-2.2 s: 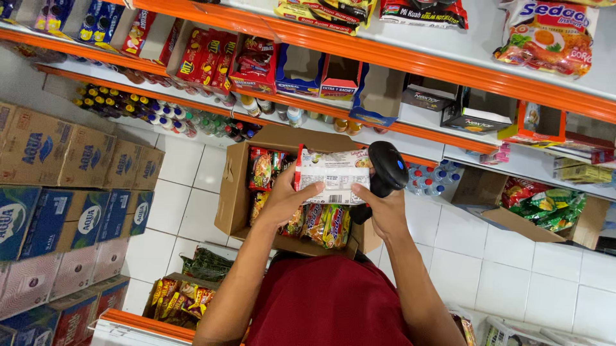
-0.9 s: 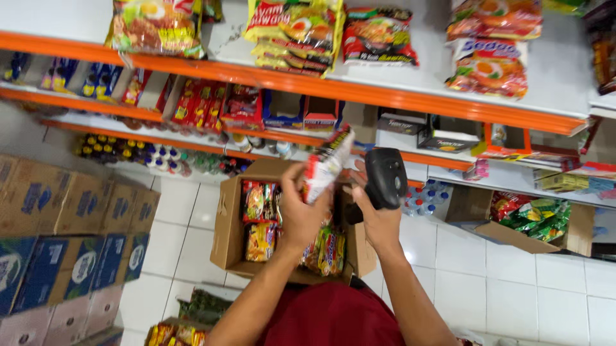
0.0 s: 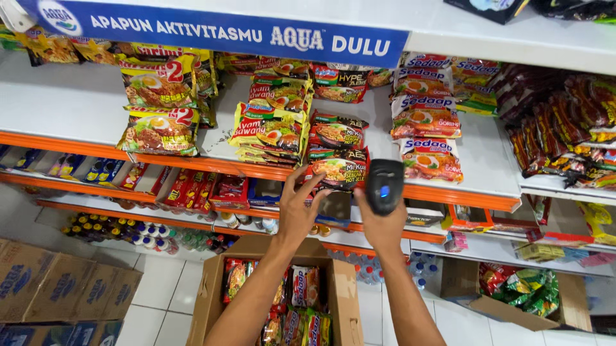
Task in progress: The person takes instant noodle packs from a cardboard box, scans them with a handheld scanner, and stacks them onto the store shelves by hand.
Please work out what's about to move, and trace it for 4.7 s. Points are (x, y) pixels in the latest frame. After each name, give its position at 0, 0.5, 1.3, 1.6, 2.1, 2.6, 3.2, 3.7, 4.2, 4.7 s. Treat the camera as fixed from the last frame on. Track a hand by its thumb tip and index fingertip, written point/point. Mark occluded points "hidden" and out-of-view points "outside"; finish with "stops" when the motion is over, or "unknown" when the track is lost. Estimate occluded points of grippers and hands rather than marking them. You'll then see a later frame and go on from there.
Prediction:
black handheld barcode scanner: (384, 185) (352, 180) (316, 234) (292, 272) (303, 273) (311, 257) (326, 253) (353, 259) (356, 282) (355, 283)
red and black noodle pack: (338, 169) (332, 163) (349, 142) stops
red and black noodle pack: (238, 279) (238, 279) (238, 279) (226, 247) (234, 252) (227, 249) (245, 245) (281, 254) (310, 237) (320, 232)
left hand: (328, 193)/(323, 173) (319, 197)/(314, 180) (254, 283)/(249, 272) (270, 278)/(249, 260) (269, 279)/(255, 268) (258, 285)/(261, 280) (267, 270)/(269, 248) (290, 278)/(297, 261) (311, 258)/(311, 244) (317, 255)/(315, 241)
right hand: (360, 191)/(373, 189) (351, 196)/(364, 173) (310, 241)/(318, 224) (285, 284)/(291, 275) (292, 281)/(297, 279) (292, 266)/(300, 256) (297, 271)/(312, 254) (322, 273)/(336, 252) (343, 297)/(347, 293) (340, 299)/(344, 290)

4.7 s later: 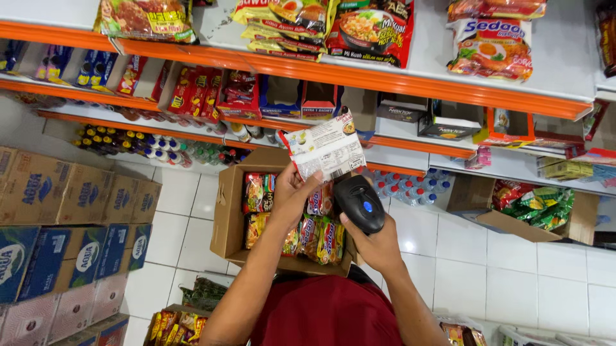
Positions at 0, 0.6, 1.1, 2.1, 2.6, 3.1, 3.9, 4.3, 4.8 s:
black handheld barcode scanner: (360, 204) (446, 105) (438, 46) (365, 24) (377, 13) (328, 182) (310, 195) (302, 204) (315, 190)
red and black noodle pack: (324, 149) (388, 101) (367, 43) (344, 28) (345, 27) (387, 33) stops
red and black noodle pack: hidden hidden hidden hidden hidden (292, 192) (297, 185) (286, 186) (279, 182)
left hand: (320, 174)/(318, 159) (369, 156)/(367, 118) (341, 74)/(350, 49) (356, 109)/(352, 76) (351, 121)/(348, 86) (268, 193)/(265, 191) (293, 202)/(281, 191) (280, 192)/(283, 196) (272, 193)/(284, 184)
right hand: (343, 219)/(348, 211) (404, 113)/(417, 95) (391, 71)/(412, 54) (376, 58)/(389, 12) (381, 57)/(398, 12) (318, 193)/(327, 181) (301, 203)/(305, 202) (293, 216)/(299, 205) (294, 202)/(306, 186)

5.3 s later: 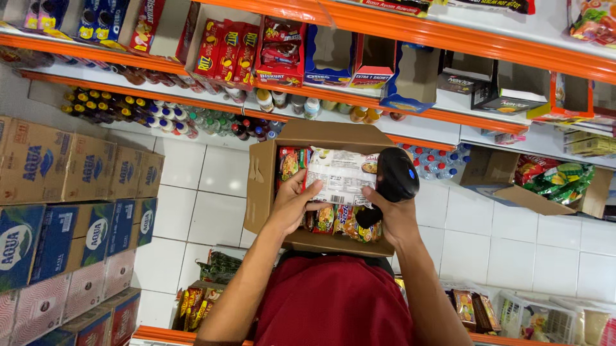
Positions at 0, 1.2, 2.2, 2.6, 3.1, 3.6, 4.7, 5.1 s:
black handheld barcode scanner: (396, 176) (408, 173) (363, 211) (361, 213) (356, 216) (410, 188) (560, 72) (564, 47)
red and black noodle pack: (341, 177) (347, 178) (330, 156) (327, 157) (326, 154) (347, 169) (479, 40) (489, 23)
left hand: (319, 183)/(322, 169) (334, 190)/(326, 167) (323, 172)/(308, 152) (314, 170)/(304, 154) (325, 167)/(304, 149) (345, 184)/(327, 151) (471, 72)/(464, 43) (467, 107)/(493, 75)
right hand: (364, 192)/(378, 175) (376, 193)/(388, 177) (348, 229)/(353, 220) (346, 231)/(350, 227) (342, 233)/(347, 224) (381, 198)/(390, 184) (514, 79)/(524, 76) (522, 54)/(537, 44)

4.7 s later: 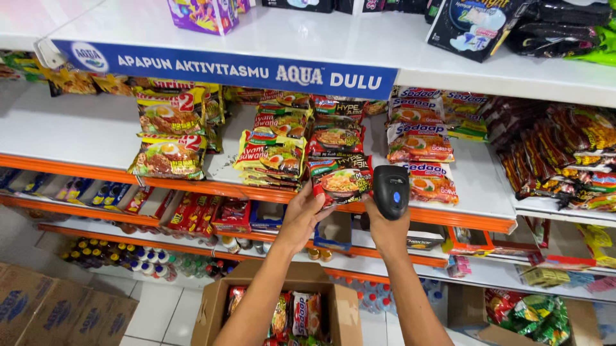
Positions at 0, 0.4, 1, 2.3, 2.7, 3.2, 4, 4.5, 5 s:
black handheld barcode scanner: (391, 191) (383, 178) (368, 182) (334, 272) (307, 303) (317, 312) (329, 289) (364, 282) (376, 280)
red and black noodle pack: (341, 178) (339, 170) (337, 159) (350, 156) stops
red and black noodle pack: hidden hidden hidden (246, 277) (267, 280) (268, 282) (292, 296) (321, 288) (334, 293)
left hand: (322, 195)/(327, 180) (335, 216)/(336, 196) (338, 205)/(326, 176) (249, 270)/(251, 267) (276, 305)/(269, 284) (271, 300)/(268, 285) (289, 315)/(288, 315) (317, 304)/(315, 294) (328, 311)/(327, 301)
right hand: (366, 197)/(374, 195) (361, 184)/(369, 178) (353, 191)/(362, 184) (319, 279)/(330, 270) (294, 314)/(302, 312) (305, 324)/(308, 319) (315, 298)/(321, 293) (346, 300)/(349, 286) (359, 301)/(358, 277)

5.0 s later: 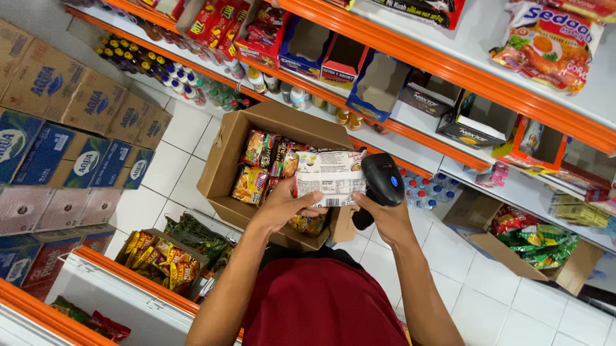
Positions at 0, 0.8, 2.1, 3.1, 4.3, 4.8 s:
black handheld barcode scanner: (382, 181) (362, 191) (371, 180) (489, 50) (332, 171) (309, 186)
red and black noodle pack: (330, 178) (308, 153) (328, 148) outside outside outside
left hand: (317, 193)/(320, 183) (298, 174)/(300, 160) (308, 169)/(310, 133) outside (264, 172)/(266, 169) (271, 153)/(271, 159)
right hand: (353, 195)/(363, 170) (340, 199)/(345, 192) (335, 182)/(362, 156) (440, 56)/(461, 48) (314, 179)/(318, 171) (300, 189)/(298, 189)

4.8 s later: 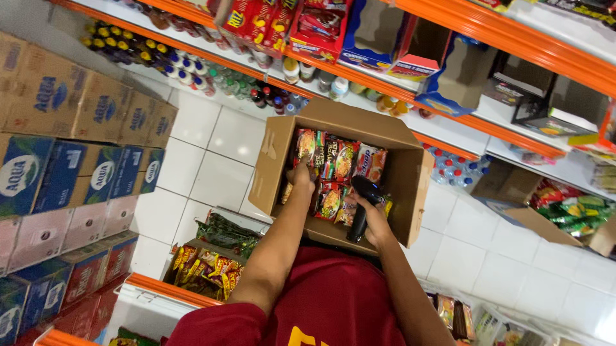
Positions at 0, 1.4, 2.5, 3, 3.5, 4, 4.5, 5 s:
black handheld barcode scanner: (366, 192) (428, 176) (401, 205) (428, 194) (533, 179) (615, 129) (613, 122) outside
red and black noodle pack: (310, 150) (380, 170) (383, 147) (396, 159) (525, 190) (611, 143) outside outside
left hand: (311, 154)/(309, 159) (357, 181)/(355, 163) (357, 163)/(349, 137) (371, 176)/(360, 149) (458, 221)/(486, 197) (501, 158)/(520, 124) (548, 99)/(559, 56) (611, 54)/outside
right hand: (358, 197)/(352, 194) (406, 190)/(411, 175) (383, 220)/(386, 214) (398, 207)/(405, 191) (488, 184)/(512, 157) (584, 138)/(580, 110) (565, 121)/(582, 113) outside

